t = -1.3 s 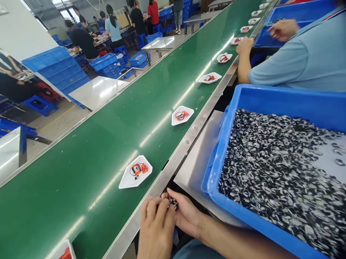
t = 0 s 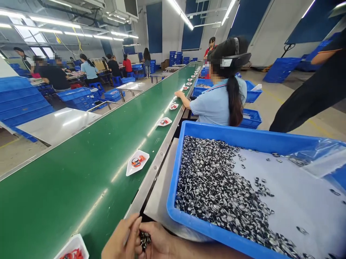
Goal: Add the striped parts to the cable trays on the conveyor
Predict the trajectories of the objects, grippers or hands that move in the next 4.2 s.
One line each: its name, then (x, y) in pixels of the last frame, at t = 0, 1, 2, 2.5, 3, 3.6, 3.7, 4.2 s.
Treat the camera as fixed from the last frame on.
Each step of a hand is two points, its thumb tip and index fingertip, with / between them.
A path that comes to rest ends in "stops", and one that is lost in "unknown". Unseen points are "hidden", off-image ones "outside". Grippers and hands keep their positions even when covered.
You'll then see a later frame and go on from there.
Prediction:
small black-and-white striped part: hidden hidden hidden hidden hidden (128, 183) (130, 178) (129, 168)
right hand: (139, 225)/(137, 235) (139, 221)/(136, 233) (137, 226)/(136, 234) (136, 230)/(137, 234) (137, 234)/(136, 229) (138, 224)/(134, 235) (138, 224)/(134, 235) (140, 221)/(135, 232)

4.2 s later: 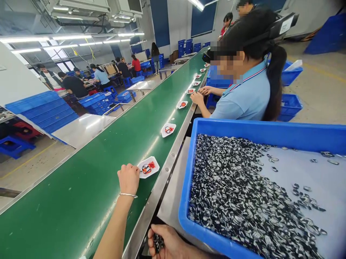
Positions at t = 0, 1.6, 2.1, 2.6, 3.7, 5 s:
right hand: (153, 225)/(148, 236) (152, 226)/(152, 236) (151, 227)/(153, 237) (152, 228)/(149, 235) (154, 220)/(148, 230) (148, 226)/(158, 241)

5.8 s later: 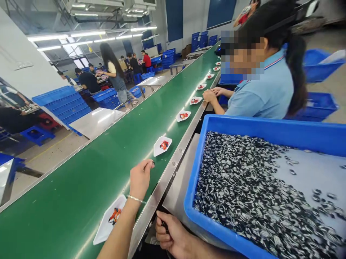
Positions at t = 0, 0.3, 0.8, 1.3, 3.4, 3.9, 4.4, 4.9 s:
small black-and-white striped part: (153, 163) (155, 152) hidden hidden hidden hidden hidden hidden
small black-and-white striped part: hidden hidden hidden hidden hidden hidden (161, 205) (146, 192)
left hand: (150, 163)/(153, 163) (155, 151)/(154, 154) (160, 199)/(163, 198) (160, 229)/(166, 226) (165, 204)/(167, 199) (163, 207)/(167, 198) (163, 206)/(165, 201) (146, 194)/(148, 190)
right hand: (158, 213)/(160, 223) (158, 212)/(160, 222) (157, 211)/(159, 219) (156, 216)/(156, 214) unknown

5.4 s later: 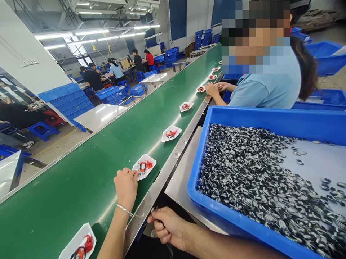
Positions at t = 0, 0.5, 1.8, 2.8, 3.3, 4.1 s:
small black-and-white striped part: hidden (152, 212) (149, 164) hidden hidden hidden
small black-and-white striped part: hidden hidden hidden (155, 206) (152, 208) (150, 212)
left hand: (136, 172)/(137, 173) (161, 227)/(162, 220) (147, 163)/(148, 164) (162, 220)/(165, 214) (159, 222)/(165, 216) (161, 228)/(166, 216)
right hand: (152, 215)/(150, 220) (152, 214)/(150, 220) (156, 212)/(153, 218) (156, 204)/(153, 209) (154, 207)/(151, 214) (153, 209)/(152, 217)

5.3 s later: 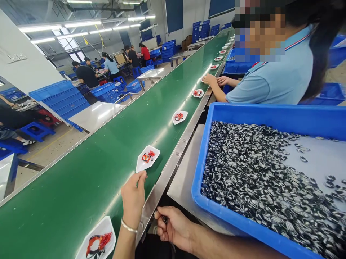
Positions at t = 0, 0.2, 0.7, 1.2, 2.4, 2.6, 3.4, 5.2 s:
small black-and-white striped part: hidden hidden hidden hidden hidden (155, 168) (151, 161) hidden
left hand: (144, 175)/(146, 174) (140, 168)/(141, 169) (144, 187)/(145, 188) (164, 222)/(169, 215) (158, 194)/(163, 189) (153, 173)/(155, 170) (151, 162)/(151, 165) (162, 196)/(166, 184)

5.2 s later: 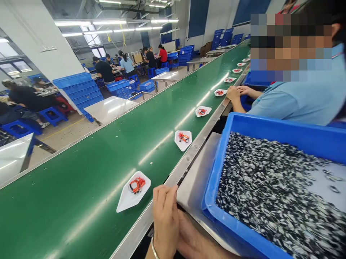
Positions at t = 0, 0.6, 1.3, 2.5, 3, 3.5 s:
left hand: (171, 197)/(177, 186) (176, 150)/(176, 152) (173, 202)/(176, 201) (174, 221)/(177, 214) (185, 182)/(188, 178) (177, 141)/(175, 144)
right hand: (165, 208)/(162, 213) (165, 206)/(162, 212) (169, 197)/(166, 205) (168, 202)/(167, 210) unknown

